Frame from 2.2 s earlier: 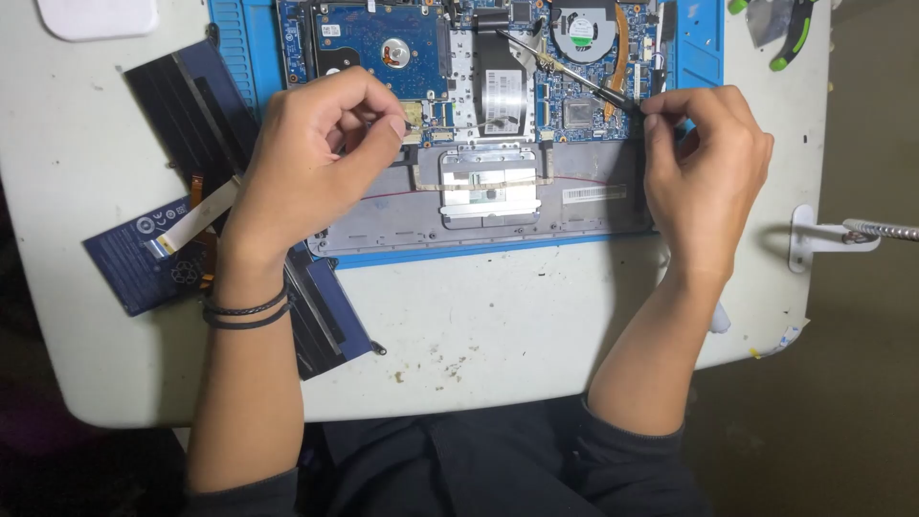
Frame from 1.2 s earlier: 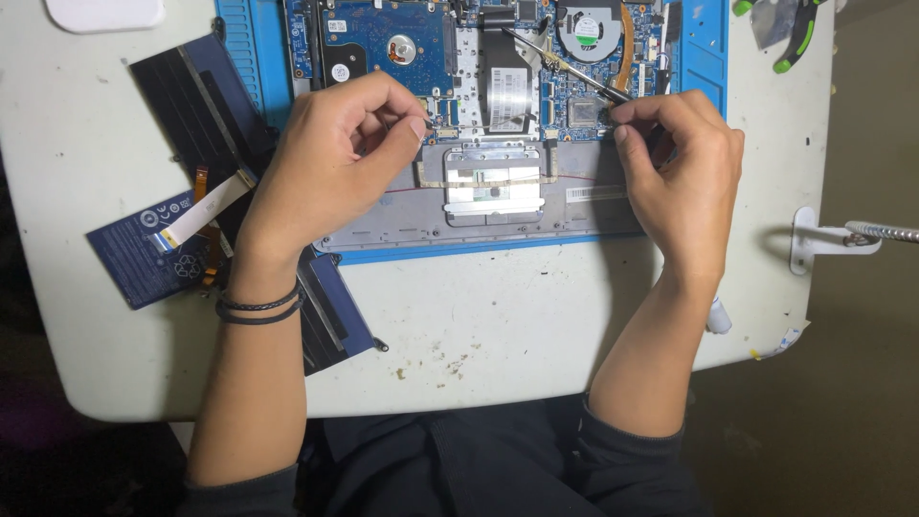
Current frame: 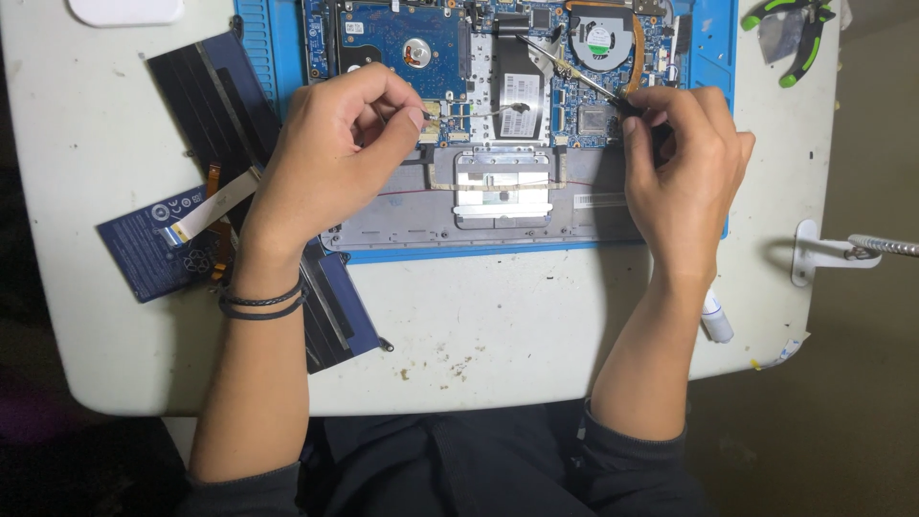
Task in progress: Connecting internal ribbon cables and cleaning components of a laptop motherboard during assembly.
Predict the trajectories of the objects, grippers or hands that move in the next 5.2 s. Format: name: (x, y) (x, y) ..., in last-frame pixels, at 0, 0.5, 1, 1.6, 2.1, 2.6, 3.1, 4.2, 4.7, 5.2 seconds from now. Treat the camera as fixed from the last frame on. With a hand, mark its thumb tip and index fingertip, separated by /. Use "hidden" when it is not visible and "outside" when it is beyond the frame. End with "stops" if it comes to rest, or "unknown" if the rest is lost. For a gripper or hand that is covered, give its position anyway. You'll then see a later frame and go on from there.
thin wire cable with small connectors: (478, 115) (473, 113) (462, 105) (457, 125) (458, 135) (456, 138) (462, 140) (490, 140) (565, 124) (618, 121)
left hand: (413, 112)/(413, 134) (408, 111)/(409, 134) (399, 101)/(397, 123) (421, 123)/(419, 142) (434, 129)/(436, 140) (376, 91)/(386, 102) (325, 68)/(345, 72) (358, 85)/(382, 82) (406, 114)/(428, 96) (447, 136)/(452, 122)
right hand: (638, 123)/(629, 102) (543, 87)/(531, 69) (575, 97)/(541, 69) (478, 141)/(478, 120) (478, 133)/(476, 137) (485, 135)/(481, 140) (488, 141)/(490, 140) (513, 137)/(513, 134) (583, 125)/(580, 127) (638, 124)/(629, 132)

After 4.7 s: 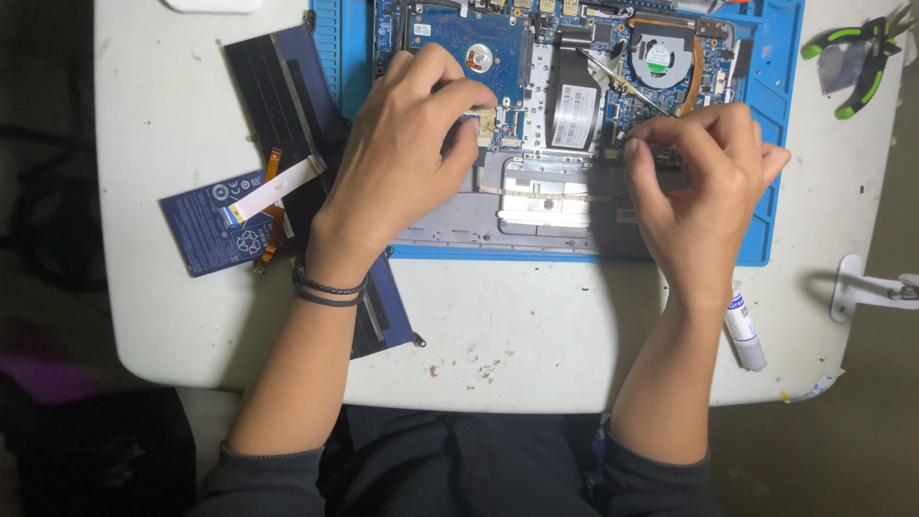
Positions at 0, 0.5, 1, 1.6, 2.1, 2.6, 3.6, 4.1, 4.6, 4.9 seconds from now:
thin wire cable with small connectors: (619, 138) (671, 138) (810, 127) (771, 118) (723, 118) (731, 122) (635, 132) (617, 136) (495, 93) outside
left hand: (464, 116)/(487, 100) (501, 141)/(508, 127) (513, 146)/(526, 123) (527, 152)/(559, 115) (532, 164)/(569, 125) (535, 166)/(568, 127) (540, 173)/(567, 126) (536, 163)/(559, 120) (382, 49)/(358, 32) (389, 53)/(363, 35)
right hand: (637, 140)/(634, 142) (692, 143)/(682, 151) (840, 130)/(832, 132) (786, 132)/(780, 132) (739, 128)/(737, 132) (743, 128)/(738, 132) (648, 136)/(646, 148) (635, 135)/(635, 149) (498, 87)/(491, 81) outside

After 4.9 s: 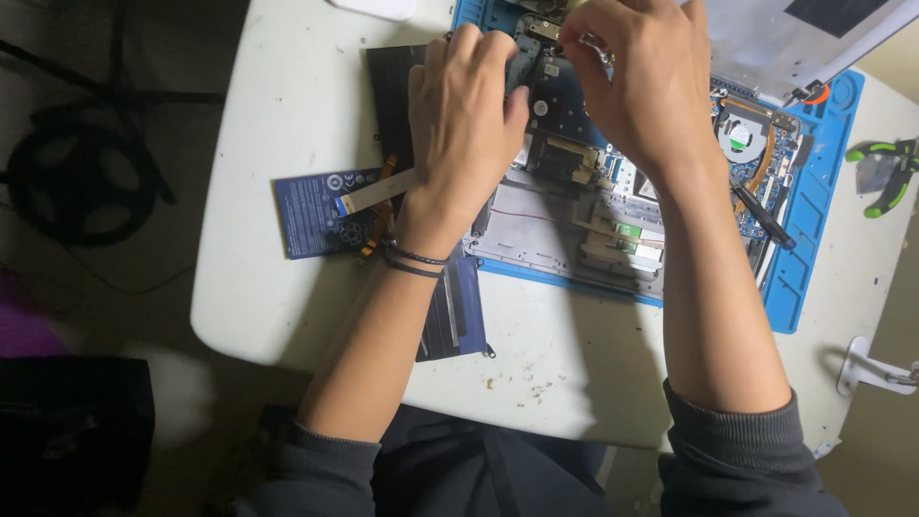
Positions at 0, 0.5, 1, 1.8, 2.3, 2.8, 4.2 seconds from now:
thin wire cable with small connectors: (589, 40) hidden hidden hidden hidden hidden (565, 34)
left hand: (519, 86)/(507, 67) (518, 88)/(505, 72) (519, 91)/(505, 72) (520, 87)/(507, 71) (519, 89)/(503, 75) (520, 89)/(505, 75) (532, 56)/(532, 66)
right hand: (579, 41)/(575, 44) (549, 16)/(543, 32) (576, 31)/(554, 38) (544, 24)/(540, 32) (566, 35)/(552, 35) (561, 20)/(548, 35) (545, 35)/(552, 41)

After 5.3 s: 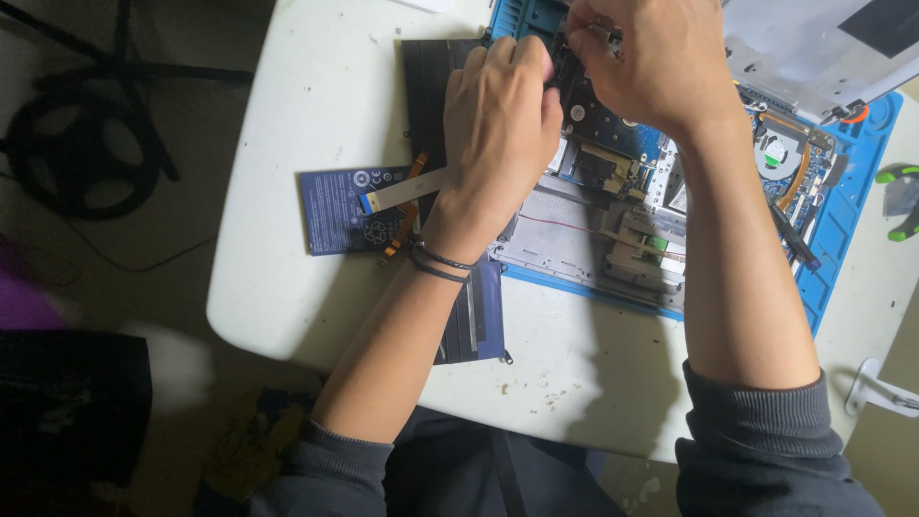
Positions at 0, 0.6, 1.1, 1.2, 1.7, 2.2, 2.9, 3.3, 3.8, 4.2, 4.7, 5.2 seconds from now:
thin wire cable with small connectors: (600, 33) (597, 35) (606, 54) (608, 53) (609, 53) (616, 29) (693, 53) (703, 66) (682, 61) (673, 59) (688, 60) (698, 66)
left hand: (547, 90)/(541, 83) (544, 91)/(539, 83) (550, 92)/(543, 84) (551, 89)/(545, 84) (550, 92)/(544, 81) (552, 87)/(552, 75) (665, 70)/(680, 59) (658, 63)/(654, 71) (646, 49)/(653, 59) (651, 46)/(659, 57) (647, 54)/(660, 63) (644, 56)/(667, 57)
right hand: (590, 38)/(587, 35) (582, 33)/(580, 39) (592, 46)/(582, 49) (594, 43)/(578, 49) (589, 47)/(578, 50) (658, 59)/(633, 20) (695, 75)/(723, 32) (761, 83)/(737, 58) (715, 78)/(699, 60) (725, 92)/(679, 60) (771, 84)/(714, 48) (761, 85)/(724, 67)

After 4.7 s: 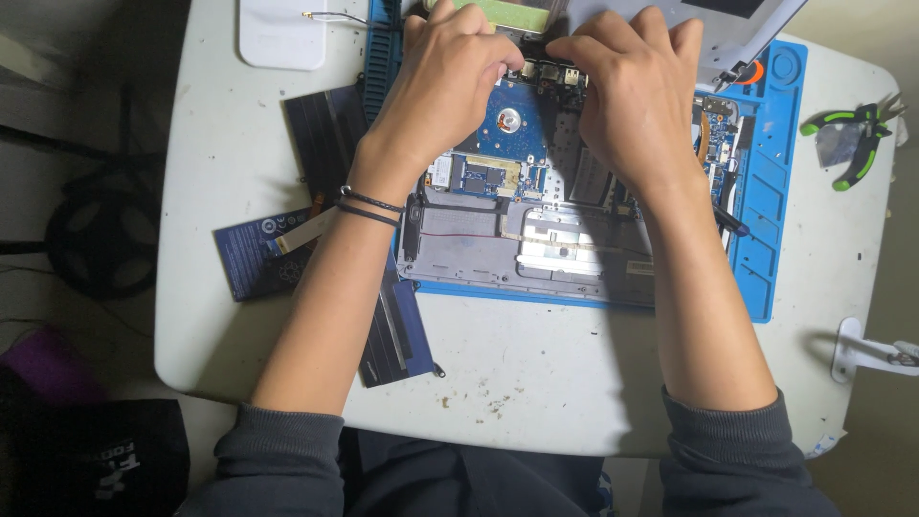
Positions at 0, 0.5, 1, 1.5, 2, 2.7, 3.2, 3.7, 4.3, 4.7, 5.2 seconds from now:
thin wire cable with small connectors: (537, 60) (546, 63) (549, 63) (561, 72) (554, 76) (559, 67) (557, 67) (552, 66) (554, 67) (549, 70) hidden
left hand: (501, 63)/(515, 68) (498, 65)/(518, 61) (507, 56)/(532, 53) (492, 63)/(544, 66) (504, 67)/(527, 79) (518, 68)/(527, 79) (522, 53)/(530, 67) (518, 65)/(525, 71) (522, 57)/(521, 75) (521, 69)/(528, 76) (507, 63)/(515, 76)
right hand: (617, 66)/(554, 45) (609, 69)/(571, 60) (606, 88)/(575, 75) (591, 80)/(567, 63) (589, 79)/(557, 73) (589, 80)/(572, 66) (588, 81)/(574, 65) (585, 82)/(568, 70) (585, 83)/(567, 69) (578, 76)/(566, 74) (560, 72)/(532, 73)

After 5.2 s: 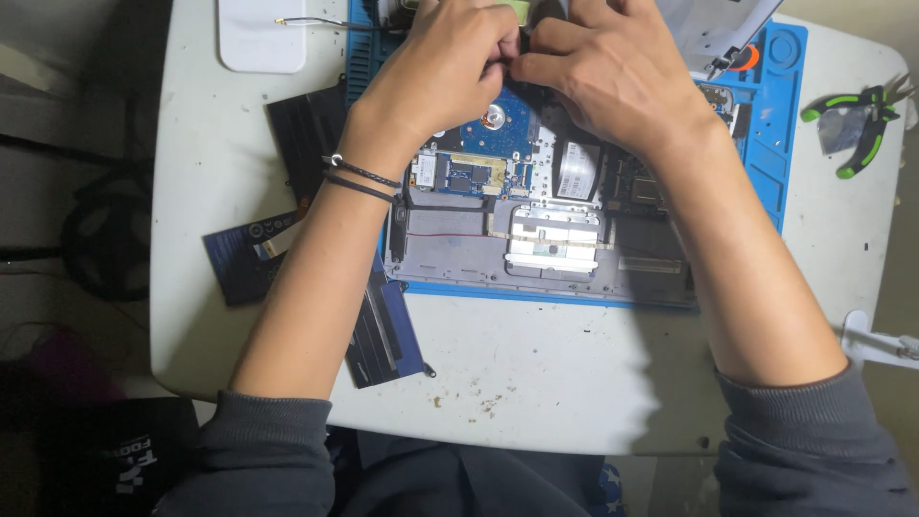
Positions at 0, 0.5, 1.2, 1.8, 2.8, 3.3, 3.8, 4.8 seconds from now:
white ribbon cable with blue ends: (280, 241) (280, 241) (280, 241) (280, 241) (280, 241) (280, 241) (309, 223) (485, 172)
left hand: (491, 56)/(499, 70) (493, 58)/(501, 68) (497, 60)/(501, 69) (478, 93)/(488, 70) (423, 160)/(455, 169) (413, 158)/(447, 162) (282, 133)/(307, 121) (461, 161)/(472, 162)
right hand: (544, 64)/(516, 66) (542, 58)/(516, 76) (546, 53)/(515, 68) (623, 67)/(582, 73) (508, 201)/(488, 194) (493, 180)/(488, 193) (346, 210)/(346, 193) (583, 153)/(584, 153)

